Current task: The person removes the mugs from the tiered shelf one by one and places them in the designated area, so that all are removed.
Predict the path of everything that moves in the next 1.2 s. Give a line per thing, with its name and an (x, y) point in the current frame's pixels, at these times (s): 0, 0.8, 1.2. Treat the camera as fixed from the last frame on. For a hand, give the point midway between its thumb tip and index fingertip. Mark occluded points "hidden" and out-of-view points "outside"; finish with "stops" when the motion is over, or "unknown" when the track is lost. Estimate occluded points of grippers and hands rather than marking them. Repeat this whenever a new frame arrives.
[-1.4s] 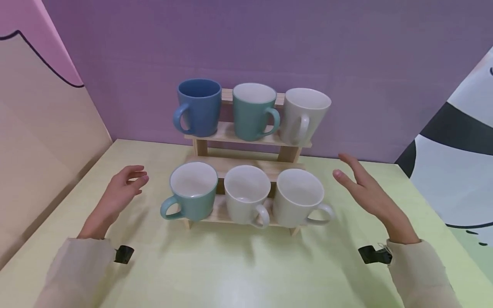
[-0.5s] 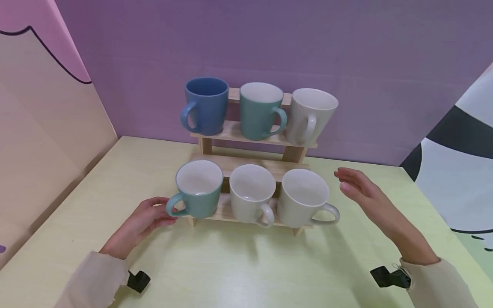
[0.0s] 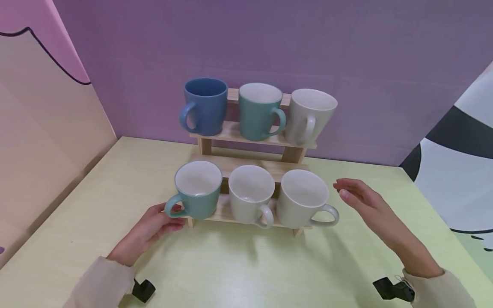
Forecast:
right hand: (345, 187) (337, 207) (335, 205)

